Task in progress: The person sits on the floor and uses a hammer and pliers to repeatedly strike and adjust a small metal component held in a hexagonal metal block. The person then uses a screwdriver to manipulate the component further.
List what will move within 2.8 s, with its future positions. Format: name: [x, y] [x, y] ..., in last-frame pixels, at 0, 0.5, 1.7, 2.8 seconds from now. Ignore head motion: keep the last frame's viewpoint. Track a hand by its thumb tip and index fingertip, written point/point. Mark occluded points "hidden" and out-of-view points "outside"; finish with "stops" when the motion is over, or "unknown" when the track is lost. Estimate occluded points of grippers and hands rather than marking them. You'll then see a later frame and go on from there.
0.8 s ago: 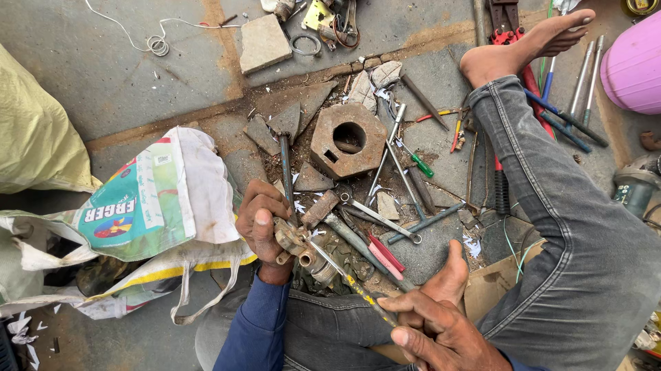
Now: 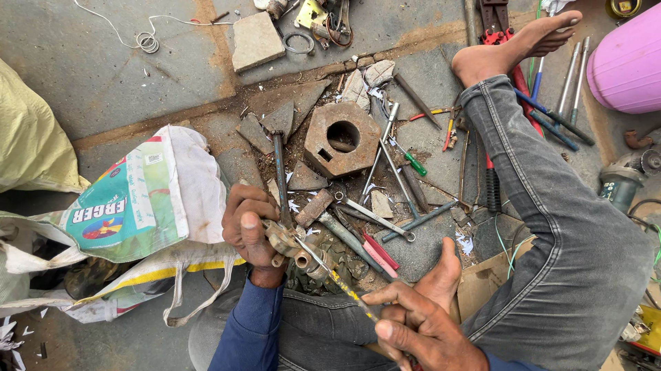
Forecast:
metal carburetor-like component: [299, 253] [287, 255] [280, 261] [280, 263]
left hand: [251, 216]/[274, 216] [241, 209]/[270, 217] [240, 215]/[270, 225] [224, 221]/[266, 224]
right hand: [382, 321]/[364, 303] [374, 326]/[354, 303] [389, 334]/[375, 305] [376, 331]/[367, 308]

